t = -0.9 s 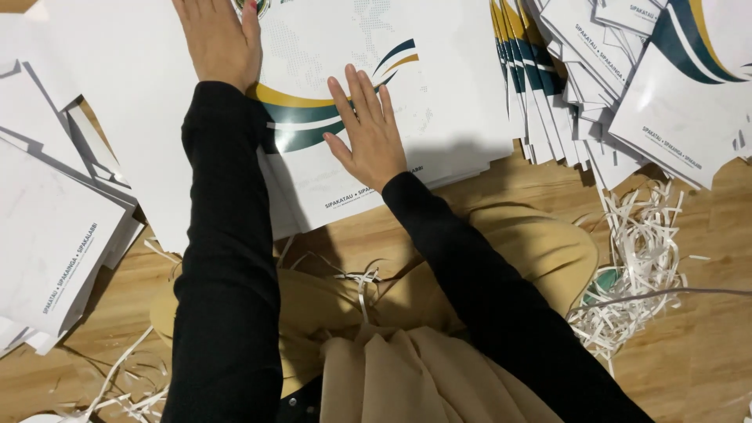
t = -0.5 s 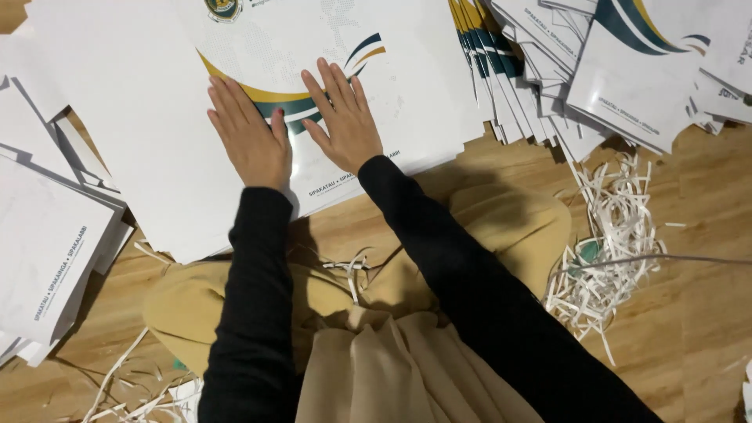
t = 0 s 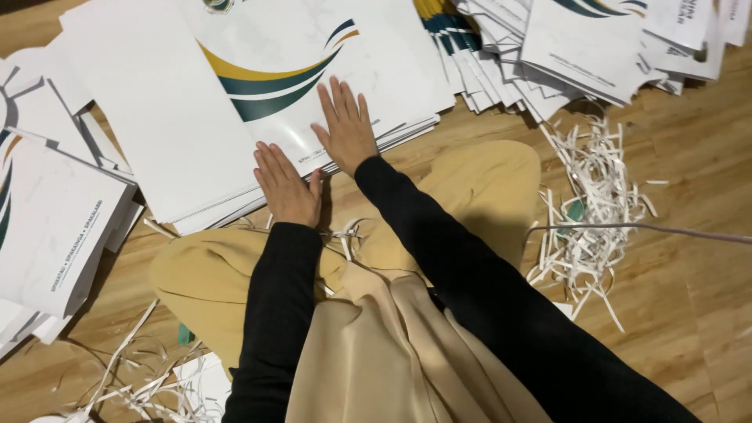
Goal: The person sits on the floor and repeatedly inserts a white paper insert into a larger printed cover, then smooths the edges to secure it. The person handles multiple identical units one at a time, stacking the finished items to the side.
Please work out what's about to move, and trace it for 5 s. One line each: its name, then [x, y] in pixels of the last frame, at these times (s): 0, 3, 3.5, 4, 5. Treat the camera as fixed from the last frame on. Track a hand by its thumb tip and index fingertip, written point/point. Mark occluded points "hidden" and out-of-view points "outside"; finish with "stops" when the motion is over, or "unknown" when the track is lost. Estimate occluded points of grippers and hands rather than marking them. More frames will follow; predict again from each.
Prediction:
printed white folder cover with green and gold swoosh: [276, 76] [98, 316] [112, 313] [110, 308] [142, 285]
lidded plastic cup of pink drink: hidden hidden [616, 136] [555, 145] [568, 143]
left hand: [319, 169]/[273, 146] [157, 231]/[95, 230] [158, 227]/[94, 229] [149, 237]/[88, 231] [185, 206]/[176, 230]

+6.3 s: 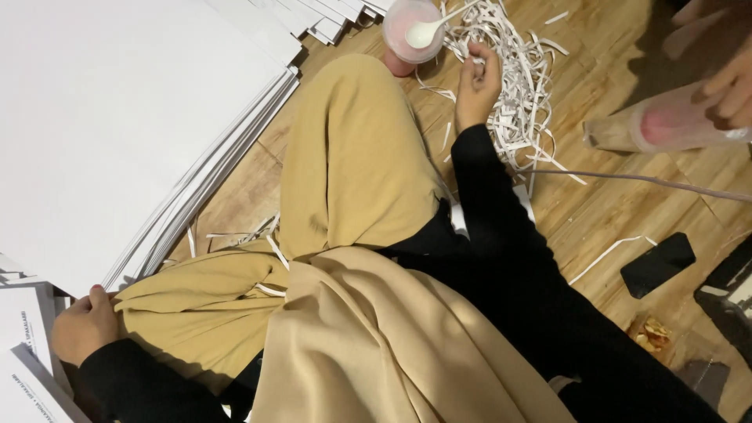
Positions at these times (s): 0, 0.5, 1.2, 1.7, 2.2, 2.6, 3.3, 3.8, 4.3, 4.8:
printed white folder cover with green and gold swoosh: [29, 390] [29, 390] [29, 390] [29, 390] [29, 390] [29, 390] [29, 390] [29, 390] outside outside
lidded plastic cup of pink drink: [410, 35] [410, 35] [410, 48] [516, 17] [609, 74] [605, 71] [599, 78] stops
white plastic spoon: [432, 27] [431, 27] [409, 27] outside [646, 50] [648, 41] [605, 82] stops
left hand: [91, 291]/[112, 307] [104, 296]/[122, 318] [111, 298]/[132, 304] stops
right hand: [469, 62]/[471, 46] [448, 29]/[450, 34] [388, 68]/outside [515, 17]/outside [616, 67]/[665, 59] [609, 41]/[696, 36] [231, 271]/[221, 242] [319, 246]/[290, 201] [289, 264]/[276, 227] [294, 236]/[297, 227]

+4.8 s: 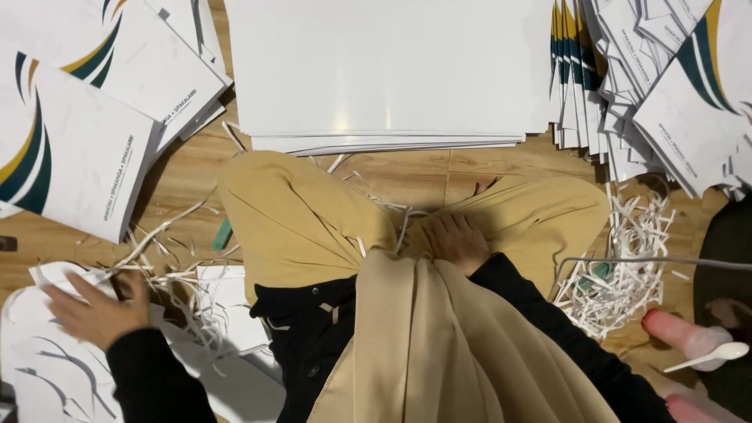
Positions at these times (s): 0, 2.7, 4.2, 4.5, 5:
white paper pocket insert with rounded corner: hidden [467, 121] [406, 92] [422, 94] [458, 103]
left hand: [152, 276]/[85, 275] [50, 372]/[34, 364] [394, 175]/[399, 175] [412, 181]/[414, 181] [414, 183]/[415, 191]
right hand: [429, 233]/[434, 228] [503, 159]/[502, 159] [410, 199]/[416, 194] [415, 199]/[419, 195] [424, 197]/[425, 199]

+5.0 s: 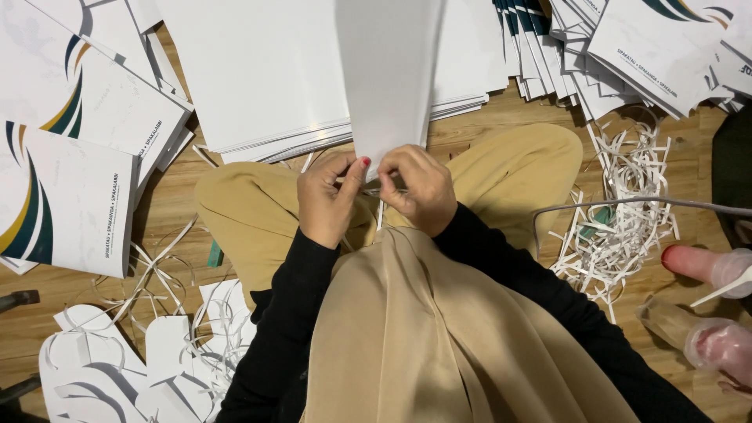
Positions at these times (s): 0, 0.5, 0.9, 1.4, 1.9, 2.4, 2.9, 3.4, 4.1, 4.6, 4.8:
white paper pocket insert with rounded corner: [388, 71] [340, 74] [337, 74] [327, 72] [335, 73] [332, 74] [299, 95] [175, 119] [304, 68] [410, 41] [415, 46]
thin white adhesive backing strip: hidden hidden hidden hidden hidden hidden [444, 102] [534, 100] hidden hidden hidden
left hand: [364, 158]/[369, 166] [353, 160]/[357, 160] [356, 158]/[361, 157] [352, 156]/[360, 157] [342, 159]/[350, 164] [344, 162]/[349, 164] [310, 173]/[317, 175] [214, 192]/[219, 194] [311, 140]/[305, 128] [329, 90]/[299, 72] [332, 93]/[332, 93]
right hand: [379, 170]/[381, 172] [370, 177]/[371, 176] [367, 178]/[372, 170] [367, 178]/[371, 170] [371, 178]/[372, 174] [358, 182]/[361, 176] [474, 95]/[470, 92] [641, 134]/[636, 117] [378, 156]/[379, 144] [501, 45]/[505, 48] [494, 50]/[497, 53]

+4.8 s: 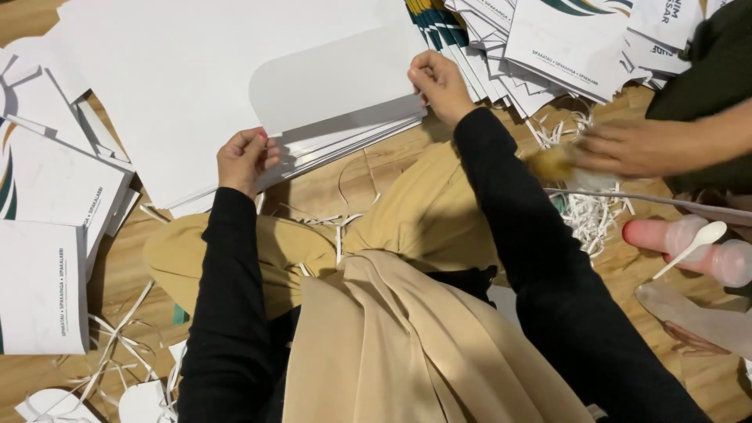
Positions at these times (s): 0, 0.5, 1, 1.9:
white paper pocket insert with rounded corner: [336, 80] [341, 84] [345, 91] [345, 96]
left hand: [265, 136]/[266, 135] [284, 133]/[274, 128] [296, 134]/[286, 141] [299, 138]/[291, 145]
right hand: [411, 73]/[414, 76] [401, 86]/[405, 76] [407, 85]/[408, 87] [406, 91]/[409, 95]

